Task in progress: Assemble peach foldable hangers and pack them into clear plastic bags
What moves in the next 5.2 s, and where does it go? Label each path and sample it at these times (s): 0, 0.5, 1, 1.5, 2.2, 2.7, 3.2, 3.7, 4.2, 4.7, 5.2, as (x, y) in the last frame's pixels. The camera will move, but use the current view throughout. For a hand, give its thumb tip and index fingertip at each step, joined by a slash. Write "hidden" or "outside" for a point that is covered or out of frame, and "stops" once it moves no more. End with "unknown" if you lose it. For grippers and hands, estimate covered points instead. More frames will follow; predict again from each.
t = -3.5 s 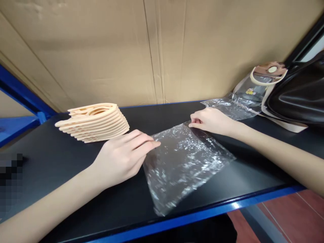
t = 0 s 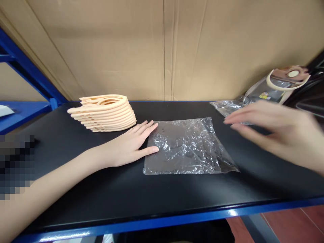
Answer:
peach foldable hanger: (102, 103) (102, 103) (97, 104) (121, 85) (237, 137) (213, 132) (194, 131) (179, 130) (173, 132) stops
left hand: (159, 149)/(157, 125) (162, 147)/(160, 125) (161, 148)/(160, 127) (161, 149)/(159, 128) (162, 151)/(160, 128) (163, 148)/(160, 125) (163, 147)/(159, 123) (164, 148)/(160, 124) (165, 151)/(164, 124) (167, 150)/(166, 124) (112, 102)/(107, 85)
right hand: (238, 131)/(228, 129) (157, 117)/(155, 104) (94, 114)/(93, 87) (121, 95)/(119, 67) (239, 146)/(233, 121) (214, 143)/(209, 123) (199, 142)/(192, 121) (192, 139)/(190, 122) (191, 134)/(189, 123) (187, 133)/(190, 124) (202, 123)/(201, 118)

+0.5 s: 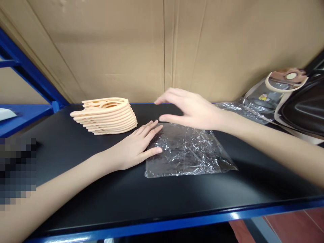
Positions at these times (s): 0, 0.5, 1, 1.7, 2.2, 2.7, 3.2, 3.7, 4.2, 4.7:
peach foldable hanger: (103, 106) (100, 107) (124, 88) (239, 138) (214, 133) (195, 132) (180, 132) (175, 134) stops
left hand: (164, 149)/(162, 126) (163, 150)/(161, 129) (163, 150)/(161, 129) (164, 153)/(162, 129) (165, 150)/(161, 127) (165, 149)/(161, 124) (166, 149)/(162, 126) (167, 153)/(166, 126) (169, 152)/(168, 126) (115, 105)/(109, 88)
right hand: (159, 119)/(157, 107) (98, 117)/(96, 90) (124, 98)/(121, 70) (240, 148)/(234, 122) (215, 145)/(210, 124) (200, 143)/(193, 123) (193, 140)/(191, 124) (193, 135)/(190, 125) (189, 134)/(191, 126) (204, 125)/(202, 119)

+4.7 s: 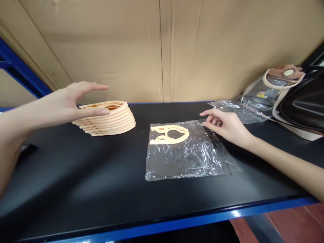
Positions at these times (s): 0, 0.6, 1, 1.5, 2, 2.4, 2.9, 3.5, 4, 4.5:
peach foldable hanger: (104, 108) (103, 108) (150, 118) (183, 140) (189, 145) (216, 122) (224, 134) (225, 142) (206, 151) (191, 156)
left hand: (111, 105)/(105, 88) (106, 115)/(104, 100) (155, 134)/(147, 101) (172, 154)/(171, 124) (178, 158)/(179, 131) (169, 149)/(175, 127) (168, 157)/(171, 135) (169, 162)/(171, 135) (171, 170)/(169, 132) (169, 176)/(172, 135)
right hand: (202, 123)/(200, 118) (205, 121)/(202, 120) (205, 132)/(199, 121) (198, 138)/(191, 128) (191, 167)/(181, 131) (211, 135)/(205, 105) (221, 147)/(210, 112) (226, 156)/(208, 123) (207, 164)/(190, 131) (212, 163)/(195, 136)

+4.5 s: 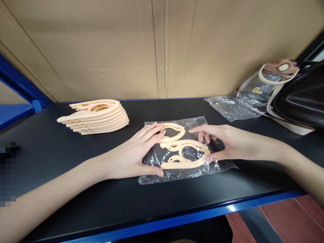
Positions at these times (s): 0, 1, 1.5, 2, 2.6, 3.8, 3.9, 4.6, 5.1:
clear plastic bag: (181, 151) (182, 151) (183, 151) (183, 151) (183, 151) (183, 151) (183, 152) (188, 158) (190, 160)
peach foldable hanger: (184, 155) (170, 156) stops
peach foldable hanger: (93, 109) (93, 109) (93, 109) (93, 104) (174, 148) (209, 133) (208, 132) (193, 134) (176, 136)
left hand: (162, 174)/(167, 133) (163, 171)/(166, 131) (94, 112)/(94, 87) (90, 112)/(88, 92) (172, 163)/(164, 134) (158, 142)/(157, 125) (158, 142)/(157, 125) (161, 149)/(161, 126) (163, 153)/(161, 125)
right hand: (206, 161)/(189, 133) (195, 158)/(182, 128) (201, 128)/(197, 111) (202, 125)/(198, 112) (190, 172)/(178, 134) (213, 145)/(205, 127) (212, 143)/(206, 126) (204, 144)/(199, 118) (190, 146)/(188, 122)

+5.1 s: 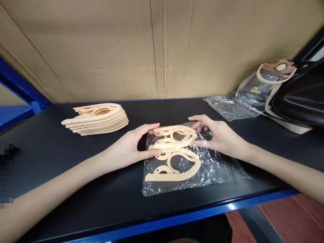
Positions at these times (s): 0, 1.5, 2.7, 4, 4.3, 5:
clear plastic bag: (189, 160) (191, 158) (191, 158) (190, 159) (187, 149) (185, 146)
peach foldable hanger: (176, 136) (169, 128) stops
peach foldable hanger: (96, 113) hidden (181, 157) (231, 121) (231, 135) (198, 147)
right hand: (189, 146)/(188, 122) (200, 125)/(199, 116) (185, 183)/(175, 144) (228, 126)/(219, 103) (237, 142)/(219, 117) (213, 158)/(191, 127)

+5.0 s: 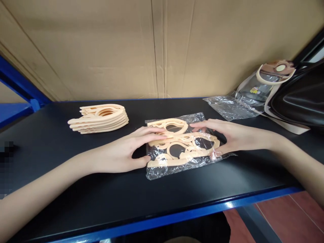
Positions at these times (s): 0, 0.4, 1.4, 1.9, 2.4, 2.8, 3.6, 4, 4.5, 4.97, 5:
clear plastic bag: (184, 145) (183, 145) (182, 145) (182, 145) (182, 145) (182, 145) (187, 135) stops
peach foldable hanger: (197, 146) (187, 148) (175, 153) (174, 153) (174, 152) (174, 153) (173, 153) (173, 153) hidden hidden hidden
peach foldable hanger: (100, 113) (100, 113) (100, 113) (100, 113) (100, 113) (100, 113) (101, 112) (111, 98) (177, 151) (181, 150) (181, 149)
left hand: (152, 156)/(171, 138) (148, 157)/(169, 139) (148, 162)/(169, 137) (147, 160)/(169, 137) (148, 159)/(169, 138) (152, 154)/(168, 136) (106, 116)/(105, 105) (123, 106)/(110, 91) (174, 161)/(174, 139) (177, 162)/(176, 130) (177, 161)/(175, 131)
right hand: (212, 157)/(191, 126) (209, 154)/(189, 128) (201, 157)/(183, 133) (197, 156)/(182, 134) (195, 155)/(182, 133) (197, 152)/(184, 129) (201, 129)/(195, 123) (217, 113)/(206, 107) (188, 174)/(177, 138) (189, 163)/(180, 136) (190, 161)/(181, 135)

